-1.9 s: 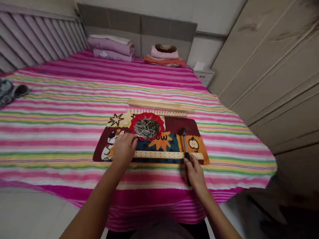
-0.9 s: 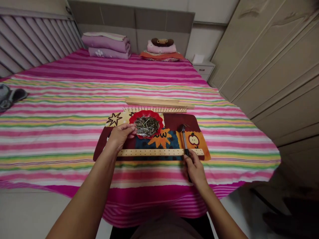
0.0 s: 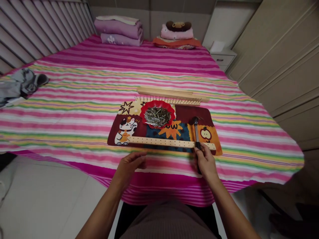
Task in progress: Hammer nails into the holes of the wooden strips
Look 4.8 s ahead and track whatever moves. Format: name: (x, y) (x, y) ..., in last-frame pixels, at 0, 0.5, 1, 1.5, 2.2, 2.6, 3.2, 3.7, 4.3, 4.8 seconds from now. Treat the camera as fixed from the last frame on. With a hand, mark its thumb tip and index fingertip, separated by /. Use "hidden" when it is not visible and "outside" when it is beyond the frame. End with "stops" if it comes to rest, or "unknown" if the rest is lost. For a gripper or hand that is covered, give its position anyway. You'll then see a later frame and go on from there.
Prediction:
claw hammer with black grip: (197, 141) (197, 142) (198, 142) (197, 142) (147, 155) (148, 152) (196, 136) (200, 135) stops
small steel nail: (146, 155) (127, 143) (129, 140) (129, 139) (129, 138) (129, 138) (127, 138) hidden hidden hidden
left hand: (146, 157)/(145, 155) (129, 143)/(124, 144) (130, 141)/(129, 142) (131, 140)/(130, 142) (132, 141)/(133, 145) (132, 141)/(133, 145) (131, 142)/(130, 141) (151, 123)/(151, 123) (152, 120)/(151, 123) (142, 142)/(142, 145)
right hand: (196, 147)/(196, 142) (195, 147)/(196, 142) (194, 147)/(196, 142) (195, 146)/(196, 142) (153, 167)/(148, 158) (154, 167)/(148, 156) (197, 146)/(197, 139) (201, 143)/(200, 138) stops

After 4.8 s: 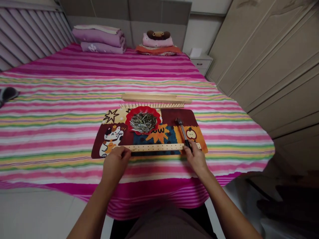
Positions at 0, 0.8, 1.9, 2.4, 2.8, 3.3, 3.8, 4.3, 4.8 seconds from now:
claw hammer with black grip: (185, 137) (185, 137) (185, 137) (185, 141) (140, 163) (138, 161) (179, 137) (185, 134) (185, 134)
small steel nail: (130, 150) (120, 156) (119, 150) (121, 150) (122, 150) (121, 150) (118, 149) stops
left hand: (128, 151)/(129, 154) (121, 156)/(119, 156) (121, 152)/(121, 151) (123, 151)/(123, 151) (123, 152)/(124, 152) (123, 152)/(125, 152) (122, 153)/(123, 151) (136, 128)/(139, 128) (136, 127)/(136, 129)
right hand: (185, 145)/(186, 140) (185, 146)/(186, 140) (185, 146)/(186, 140) (185, 148)/(185, 143) (149, 178)/(143, 171) (145, 177)/(139, 165) (181, 147)/(181, 139) (187, 142)/(185, 138) (188, 142)/(186, 138)

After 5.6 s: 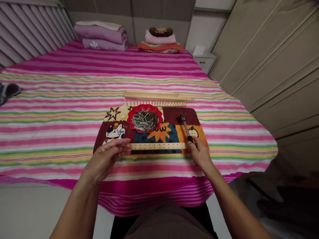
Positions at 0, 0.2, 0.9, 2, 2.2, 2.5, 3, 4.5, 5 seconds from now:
claw hammer with black grip: (188, 133) (188, 134) hidden (147, 160) (147, 160) (147, 158) hidden (187, 134) (186, 135)
small steel nail: (128, 143) (122, 148) (126, 149) (128, 147) (128, 147) (129, 146) (125, 146) stops
small steel nail: hidden hidden hidden hidden hidden hidden hidden (129, 137) (131, 149)
left hand: (126, 146)/(128, 141) (121, 150)/(119, 144) (127, 151)/(126, 150) (131, 148)/(132, 150) (131, 149)/(133, 151) (131, 149)/(133, 150) (131, 149)/(131, 149) (132, 137)/(129, 137) (132, 149)/(130, 148)

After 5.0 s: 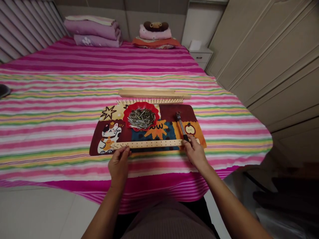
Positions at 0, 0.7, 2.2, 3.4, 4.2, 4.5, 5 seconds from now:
claw hammer with black grip: (183, 131) (184, 132) (160, 146) (184, 131) stops
small steel nail: hidden hidden hidden hidden (130, 132) (127, 141) (133, 147)
left hand: (128, 148)/(127, 147) (129, 147)/(128, 147) (131, 147)/(132, 147) (133, 125)/(134, 125) (132, 135)/(129, 130) (126, 144)/(125, 138) (135, 149)/(131, 147)
right hand: (184, 140)/(183, 136) (185, 140)/(183, 136) (167, 161)/(162, 148) (187, 139)/(186, 133) stops

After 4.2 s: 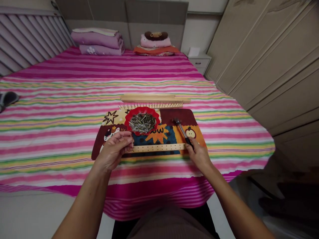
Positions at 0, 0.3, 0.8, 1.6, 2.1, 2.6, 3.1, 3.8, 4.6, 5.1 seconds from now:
claw hammer with black grip: (185, 135) (185, 135) (185, 135) (185, 136) (180, 141) (156, 161) (157, 161) (157, 167) (217, 152) (211, 149)
wooden strip with drilled holes: (157, 148) (157, 148) (157, 148) (157, 148) (157, 148) (157, 148) (157, 148) (157, 148) (155, 147) (146, 147)
small steel nail: (131, 136) (129, 145) (134, 151) (134, 149) (136, 149) (137, 149) (137, 149) (137, 149) hidden hidden
left hand: (133, 139)/(130, 135) (127, 148)/(127, 143) (136, 153)/(133, 151) (136, 150)/(135, 152) (137, 150)/(137, 151) (138, 151)/(140, 151) (138, 151)/(140, 153) (138, 152)/(140, 153) (119, 155)/(116, 142) (110, 152)/(108, 144)
right hand: (187, 143)/(186, 137) (187, 144)/(186, 136) (187, 144)/(186, 137) (186, 144)/(186, 137) (183, 150)/(179, 144) (165, 175)/(158, 164) (165, 175)/(158, 164) (165, 181)/(158, 167) (209, 160)/(214, 158) (204, 157)/(210, 156)

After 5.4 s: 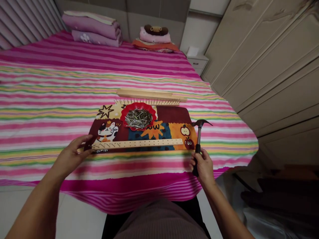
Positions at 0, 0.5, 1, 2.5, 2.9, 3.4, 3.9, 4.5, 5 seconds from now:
claw hammer with black grip: (198, 143) (192, 141) (193, 142) (191, 140) (146, 158) (141, 154) (168, 142) (188, 133) (188, 134)
small steel nail: hidden hidden (132, 116) (123, 144) (124, 144) (123, 144) (123, 144) hidden hidden
left hand: (96, 145)/(93, 137) (128, 120)/(128, 120) (133, 116)/(132, 118) (123, 145)/(124, 146) (123, 145)/(124, 146) (123, 146)/(125, 147) (122, 147)/(123, 146) (131, 122)/(131, 124) (131, 122)/(132, 124)
right hand: (192, 151)/(197, 150) (189, 146)/(190, 146) (189, 146)/(190, 147) (189, 152)/(187, 146) (152, 170)/(146, 157) (148, 171)/(142, 156) unknown

